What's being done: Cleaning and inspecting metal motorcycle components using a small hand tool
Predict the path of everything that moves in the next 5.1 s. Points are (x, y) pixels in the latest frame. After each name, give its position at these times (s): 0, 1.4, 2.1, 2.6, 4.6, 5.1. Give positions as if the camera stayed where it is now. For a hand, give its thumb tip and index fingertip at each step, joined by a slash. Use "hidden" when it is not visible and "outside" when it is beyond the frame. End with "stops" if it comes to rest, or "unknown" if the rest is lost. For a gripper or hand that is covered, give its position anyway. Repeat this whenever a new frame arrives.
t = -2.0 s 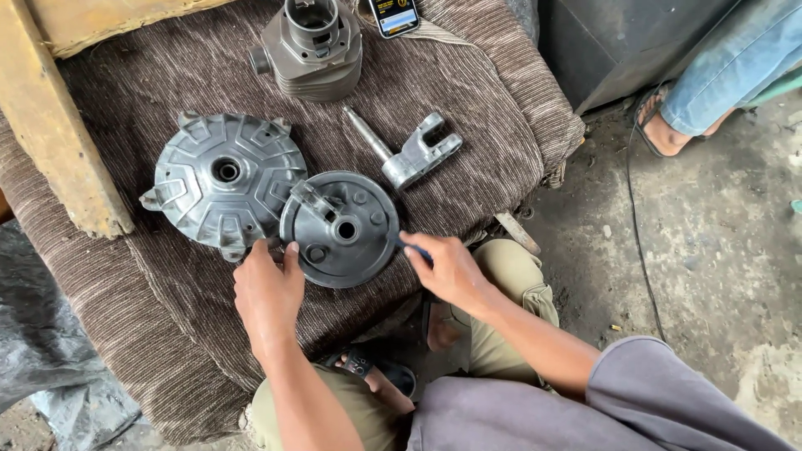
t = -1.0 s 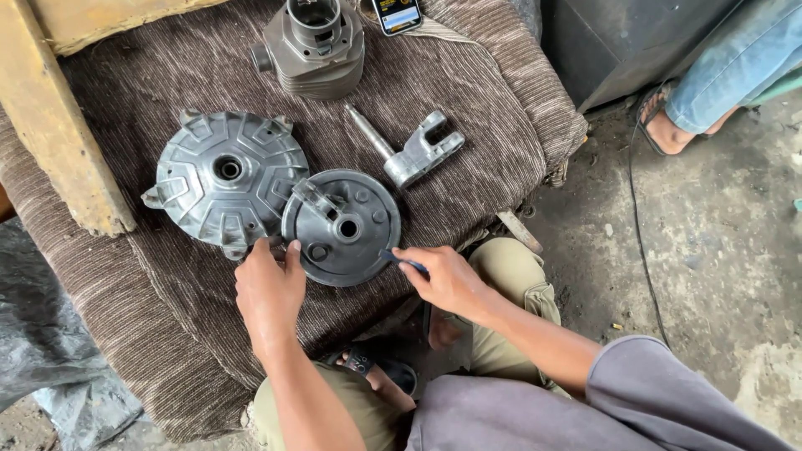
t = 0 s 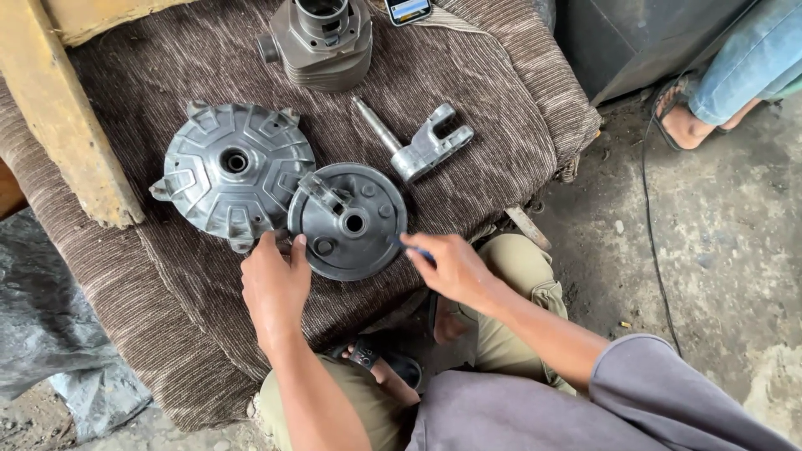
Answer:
blue toothbrush: (422, 253) (423, 252) (418, 246) (415, 258) (318, 295) (323, 296)
left hand: (294, 238)/(284, 244) (296, 239)/(279, 242) (298, 237)/(284, 242) (378, 291)/(372, 291) (330, 281)/(333, 280) (334, 283)/(337, 281)

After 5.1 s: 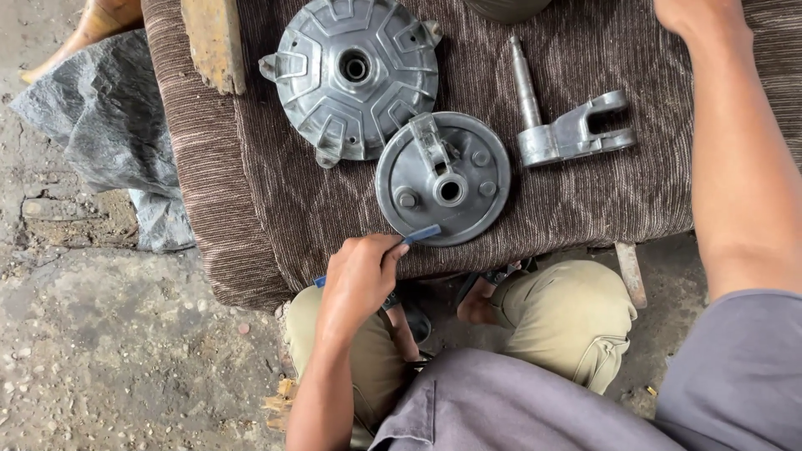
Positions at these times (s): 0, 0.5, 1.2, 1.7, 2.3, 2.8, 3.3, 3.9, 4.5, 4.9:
blue toothbrush: (383, 252) (376, 246) (370, 247) (439, 258) (481, 276) (505, 264) (508, 247) (464, 277) (503, 269) (505, 264)
left hand: (401, 245)/(402, 241) (390, 241)/(393, 249) (393, 247)/(393, 255) (450, 255)/(434, 248) (491, 263)/(483, 272) (429, 196)/(410, 185) (423, 215)/(362, 152) (418, 220)/(369, 168) stops

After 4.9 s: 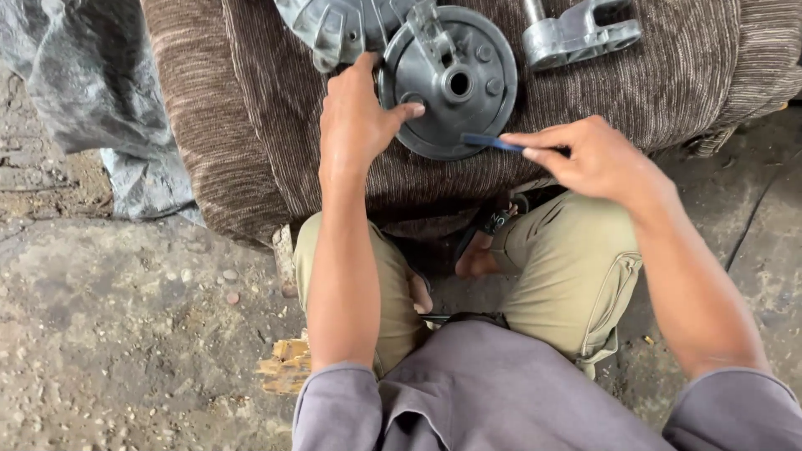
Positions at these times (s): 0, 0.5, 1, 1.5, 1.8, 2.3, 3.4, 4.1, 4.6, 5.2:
blue toothbrush: (521, 149) (535, 142) (511, 150) (519, 142) (510, 153) (516, 144) (511, 155) (492, 166) (488, 163) (517, 143)
left hand: (423, 109)/(370, 55) (419, 108)/(366, 65) (415, 108)/(365, 76) (409, 102)/(367, 68) (415, 99)/(365, 68) (418, 101)/(369, 68) (417, 106)/(371, 71) stops
right hand: (521, 161)/(499, 144) (538, 156)/(515, 135) (513, 171)/(504, 138) (529, 154)/(514, 123) (502, 163)/(489, 137) (514, 160)/(502, 131) (508, 167)/(493, 136) (501, 164)/(485, 132) (503, 172)/(487, 143) (510, 165)/(497, 132)

